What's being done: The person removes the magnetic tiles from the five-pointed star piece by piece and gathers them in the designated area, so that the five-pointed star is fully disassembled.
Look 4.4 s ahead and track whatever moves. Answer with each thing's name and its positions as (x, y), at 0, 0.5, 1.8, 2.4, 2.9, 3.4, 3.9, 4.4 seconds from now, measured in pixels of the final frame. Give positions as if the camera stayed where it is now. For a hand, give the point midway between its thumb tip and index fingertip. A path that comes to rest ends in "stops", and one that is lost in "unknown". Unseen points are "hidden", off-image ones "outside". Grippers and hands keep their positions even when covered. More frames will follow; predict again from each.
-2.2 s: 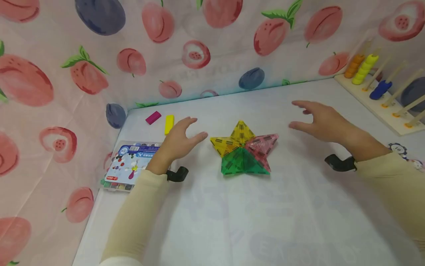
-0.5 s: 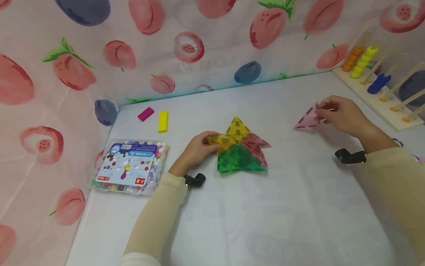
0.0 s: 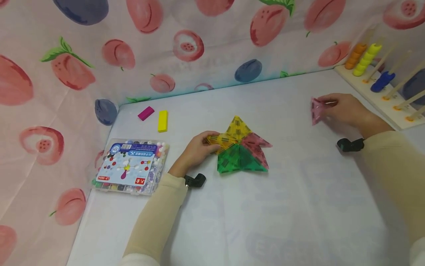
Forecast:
pink triangular tile: (317, 111) (323, 106) (335, 110) stops
pink triangular tile: (256, 140) (256, 140) (257, 137) (257, 134) (295, 117) (318, 112) stops
right hand: (319, 102) (323, 107) (267, 146) (261, 136) (297, 116) (323, 104) (319, 108) (318, 107)

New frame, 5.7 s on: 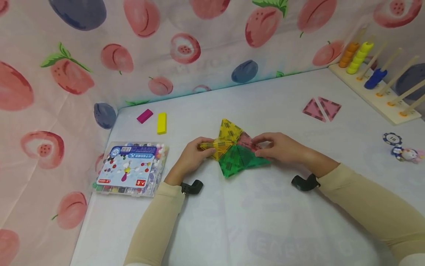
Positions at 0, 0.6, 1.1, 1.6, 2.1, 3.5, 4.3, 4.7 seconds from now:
pink triangular tile: (251, 143) (273, 151) (325, 136) (338, 125) (342, 127) stops
dark green triangular tile: (248, 157) (248, 157) (248, 157) (248, 157) (249, 157) (329, 142) stops
right hand: (254, 148) (274, 150) (326, 136) (331, 125) (261, 159) (333, 142) (327, 138) (324, 139)

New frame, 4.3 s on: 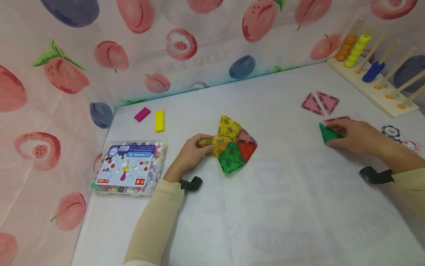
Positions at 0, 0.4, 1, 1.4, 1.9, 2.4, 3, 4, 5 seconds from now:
yellow triangular tile: (232, 126) (232, 126) (237, 127) (244, 126) (241, 126) (259, 116) (284, 105) (277, 99) (277, 99)
yellow triangular tile: (222, 127) (222, 127) (228, 127) (234, 126) (235, 127) (235, 127) (235, 127) (235, 127) (231, 117)
left hand: (215, 142) (215, 142) (219, 142) (217, 131) (221, 133) stops
right hand: (325, 133) (323, 134) (304, 126) (262, 124) (241, 120) (261, 108) (282, 98) (259, 112) (233, 123)

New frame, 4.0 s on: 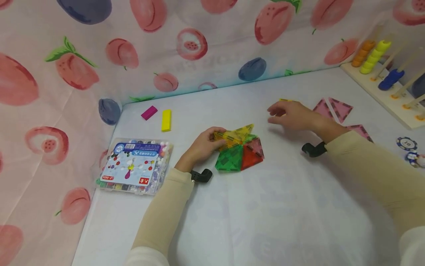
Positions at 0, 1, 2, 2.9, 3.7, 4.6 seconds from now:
magnetic tile star: (240, 149) (240, 150) (240, 149) (241, 150) (237, 150) (251, 151)
yellow triangular tile: (245, 132) (239, 120) (279, 113) stops
dark green triangular tile: (230, 160) (230, 160) (230, 160) (230, 160) (242, 160) (262, 140)
left hand: (227, 136) (227, 136) (227, 136) (227, 136) (220, 149) (236, 158)
right hand: (269, 116) (241, 126) (283, 114) (268, 138) (253, 147) (266, 137)

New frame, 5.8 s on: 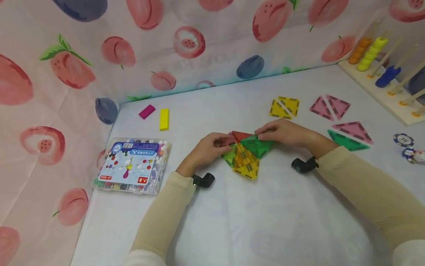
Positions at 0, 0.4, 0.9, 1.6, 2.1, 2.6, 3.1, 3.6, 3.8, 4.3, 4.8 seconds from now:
dark green triangular tile: (256, 138) (256, 138) (257, 138) (257, 138) (265, 137) (270, 138) (301, 129) (305, 122) (301, 121) (305, 122) (305, 122)
dark green triangular tile: (260, 148) (260, 148) (261, 148) (261, 148) (267, 151) stops
left hand: (233, 143) (234, 144) (241, 141) (241, 142) (241, 145) stops
right hand: (258, 135) (259, 136) (259, 136) (262, 136) (270, 136) (277, 137) (306, 129) (311, 116) (304, 123) (274, 149) (271, 150)

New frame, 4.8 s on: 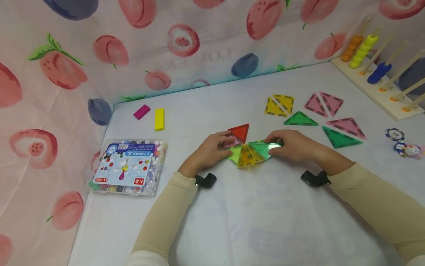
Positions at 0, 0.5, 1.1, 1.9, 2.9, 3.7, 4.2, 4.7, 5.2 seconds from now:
dark green triangular tile: (265, 149) (272, 151) (272, 147) (265, 143) (265, 144) (265, 144) (291, 143) (301, 136) (297, 139)
light green triangular tile: hidden hidden (264, 138) (254, 137) (258, 135) (257, 136) (258, 142) stops
right hand: (267, 148) (275, 149) (275, 146) (264, 142) (264, 145) (265, 145) (292, 143) (306, 136) (282, 142)

